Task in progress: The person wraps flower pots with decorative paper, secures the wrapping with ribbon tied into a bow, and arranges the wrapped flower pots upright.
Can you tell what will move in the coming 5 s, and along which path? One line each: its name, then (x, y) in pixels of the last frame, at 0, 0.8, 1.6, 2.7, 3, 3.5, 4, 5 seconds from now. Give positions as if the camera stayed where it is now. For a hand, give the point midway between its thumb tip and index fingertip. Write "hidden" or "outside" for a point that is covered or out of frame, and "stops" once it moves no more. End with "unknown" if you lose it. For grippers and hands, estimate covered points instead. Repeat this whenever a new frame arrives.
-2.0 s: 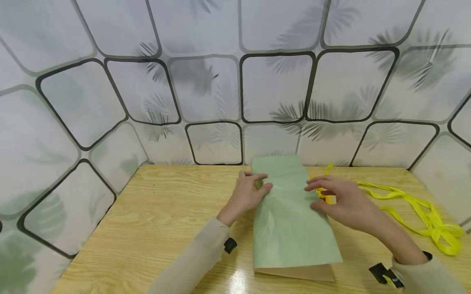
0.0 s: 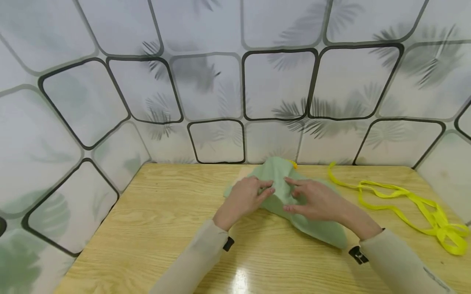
light green wrapping paper: (280, 198) (279, 193) (270, 190) (263, 191) (262, 190) (261, 190) (261, 189) (268, 189)
yellow potted flower: (294, 165) (278, 161) stops
left hand: (274, 186) (271, 188) (230, 202) (233, 190) (238, 182) (243, 177) (246, 185) (261, 186)
right hand: (288, 205) (290, 199) (272, 191) (266, 192) stops

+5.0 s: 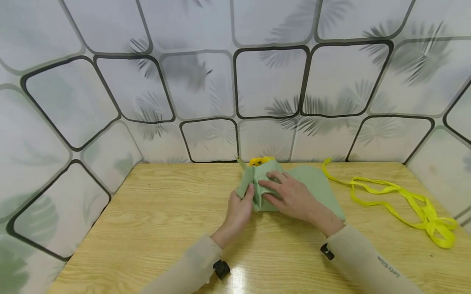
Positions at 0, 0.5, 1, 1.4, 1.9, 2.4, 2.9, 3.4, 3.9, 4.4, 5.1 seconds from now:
light green wrapping paper: (262, 188) (268, 189) (271, 189) (275, 188) (277, 188) (275, 189) (270, 188) (269, 188) (269, 188) (259, 198) (276, 199)
yellow potted flower: (261, 161) (261, 161) (261, 161) (261, 161) (261, 161) (261, 161) (261, 161) (266, 162) (260, 162) (257, 169) (258, 169)
left hand: (254, 184) (260, 176) (264, 177) (270, 180) (273, 190) (271, 183) (271, 187) (266, 192) (266, 192) (255, 206) (257, 207)
right hand: (260, 189) (268, 187) (268, 188) (280, 183) (278, 183) (276, 185) (274, 188) (274, 192) (273, 194) (261, 206) (296, 188)

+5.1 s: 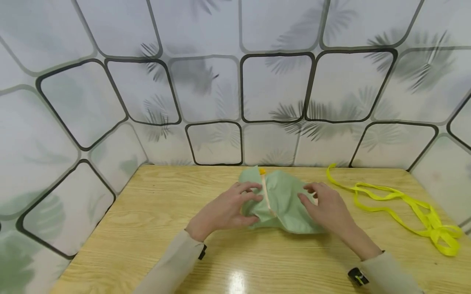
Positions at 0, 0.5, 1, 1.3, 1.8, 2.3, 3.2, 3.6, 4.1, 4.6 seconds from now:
light green wrapping paper: (280, 202) (284, 203) (288, 201) (288, 201) (289, 201) (289, 200) (288, 200) (289, 197) (287, 199) (285, 195)
left hand: (260, 210) (261, 208) (262, 207) (265, 208) (279, 210) (280, 213) (279, 210) (281, 212) (276, 203) (278, 201)
right hand: (300, 191) (317, 206) (319, 199) (318, 196) (315, 198) (310, 181) (312, 192) (308, 183) (312, 180) (300, 173)

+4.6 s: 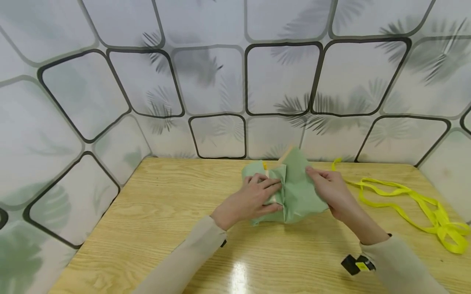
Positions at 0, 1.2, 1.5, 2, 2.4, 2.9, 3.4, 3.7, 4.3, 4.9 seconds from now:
light green wrapping paper: (289, 190) (290, 192) (287, 192) (284, 192) (285, 192) (285, 194) (281, 194) (276, 193) stops
left hand: (282, 196) (282, 196) (274, 199) (268, 197) (268, 202) (266, 204) (268, 198) (270, 199) (263, 173) (267, 176)
right hand: (304, 168) (303, 169) (295, 167) (292, 167) (294, 169) (292, 169) (285, 168) (276, 172) (270, 180) (280, 201)

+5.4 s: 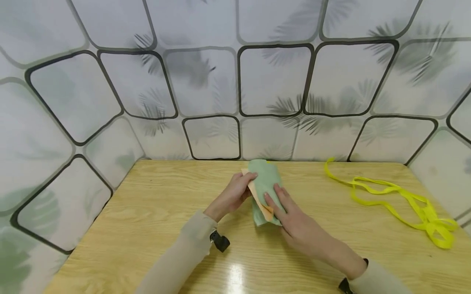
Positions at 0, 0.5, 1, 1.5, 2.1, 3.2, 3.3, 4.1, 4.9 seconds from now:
left hand: (259, 175) (261, 184) (258, 191) (259, 191) (261, 208) (261, 205) (262, 204) (261, 206) (267, 214)

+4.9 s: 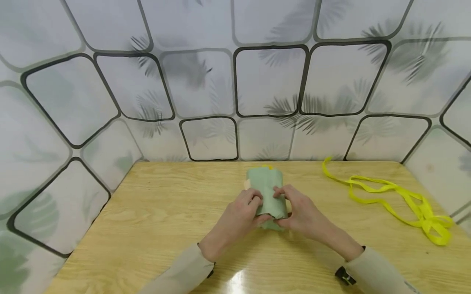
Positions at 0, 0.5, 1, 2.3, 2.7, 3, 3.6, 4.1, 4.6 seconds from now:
yellow ribbon: (403, 196) (403, 196) (403, 196) (398, 188) (395, 185) (378, 181) (364, 180) (355, 176) (355, 176)
right hand: (275, 209) (279, 211) (279, 212) (327, 172) (323, 167) (297, 155) (238, 142) (242, 157) (267, 197)

